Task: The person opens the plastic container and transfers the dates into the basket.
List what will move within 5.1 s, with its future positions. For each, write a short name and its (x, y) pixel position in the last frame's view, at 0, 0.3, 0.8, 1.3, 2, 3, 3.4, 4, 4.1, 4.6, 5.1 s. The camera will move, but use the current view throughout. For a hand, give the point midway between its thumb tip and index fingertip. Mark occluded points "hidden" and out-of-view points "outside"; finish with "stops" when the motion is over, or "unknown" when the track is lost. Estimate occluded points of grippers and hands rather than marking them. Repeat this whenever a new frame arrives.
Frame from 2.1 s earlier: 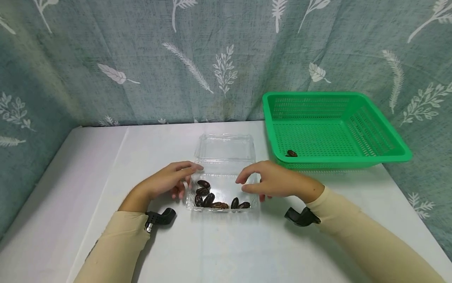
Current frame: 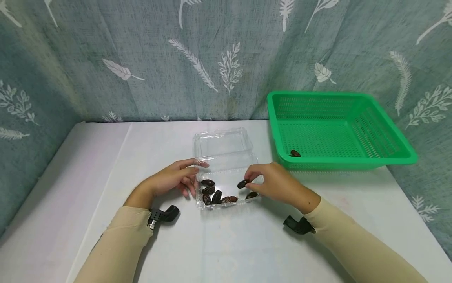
dark brown date: (242, 184) (250, 180) (262, 171) (284, 145) (290, 139) (289, 145) (290, 147) stops
right hand: (240, 184) (247, 181) (259, 172) (281, 147) (286, 139) (283, 144) (284, 144) (288, 123) (284, 121) (261, 139) (240, 171)

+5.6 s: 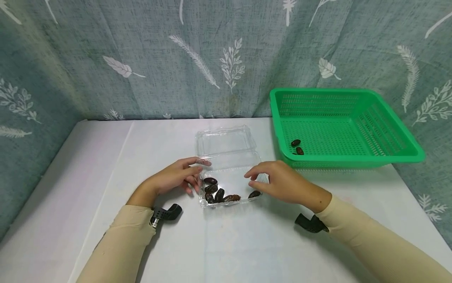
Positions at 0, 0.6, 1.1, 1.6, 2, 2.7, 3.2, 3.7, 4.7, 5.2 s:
dark brown date: (255, 194) (255, 194) (255, 195) (255, 195) (255, 196) (255, 196) (250, 197) (249, 194) (261, 186) (267, 169)
right hand: (242, 181) (245, 187) (248, 191) (251, 191) (250, 190) (252, 193) (246, 196) (242, 192) (255, 187) (261, 171)

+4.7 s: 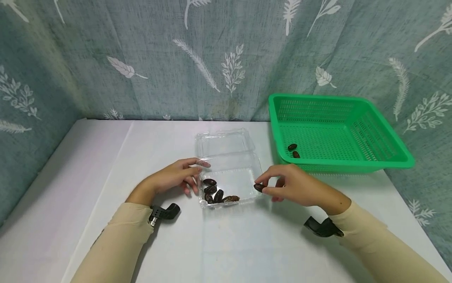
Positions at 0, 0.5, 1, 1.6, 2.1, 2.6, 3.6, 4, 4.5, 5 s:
dark brown date: (259, 187) (265, 171) (284, 142) (291, 131) (289, 136) (290, 141) (289, 151) stops
right hand: (254, 188) (260, 173) (276, 145) (284, 132) (282, 137) (283, 141) (281, 146) (279, 135) (255, 149) (231, 179)

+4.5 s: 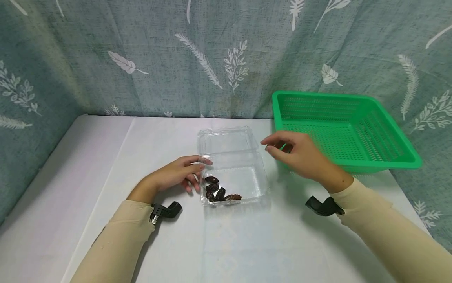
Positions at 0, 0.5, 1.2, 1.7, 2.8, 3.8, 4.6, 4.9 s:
reddish brown date: (233, 197) (233, 197) (232, 198) (232, 197) (231, 198) (234, 184) (276, 153) (291, 141)
right hand: (258, 148) (232, 178) (224, 194) (225, 196) (228, 198) (232, 184) (273, 154) (286, 143)

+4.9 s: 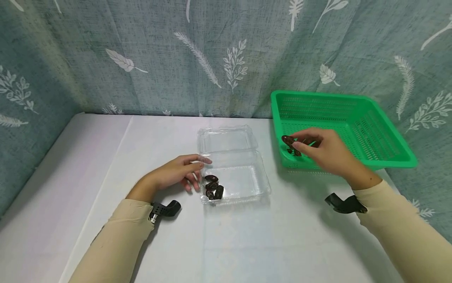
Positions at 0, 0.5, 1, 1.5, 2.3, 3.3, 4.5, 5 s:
right hand: (284, 142) (291, 136) (289, 138) (289, 141) (290, 135) (243, 150) (213, 182) (213, 189)

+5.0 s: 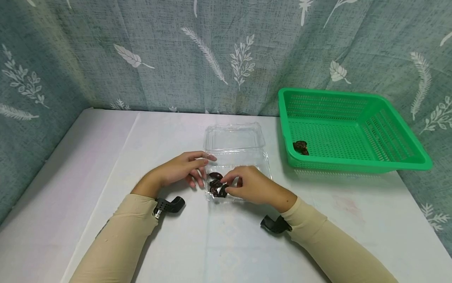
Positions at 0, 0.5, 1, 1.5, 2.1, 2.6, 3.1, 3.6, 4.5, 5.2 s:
blackish date: (223, 190) (224, 192) (226, 193) (227, 193) (230, 184) (248, 161) (281, 130) (302, 126) (300, 147) (300, 147)
right hand: (218, 187) (220, 189) (222, 191) (225, 191) (228, 182) (246, 160) (279, 131) (298, 126) (291, 140) (282, 120)

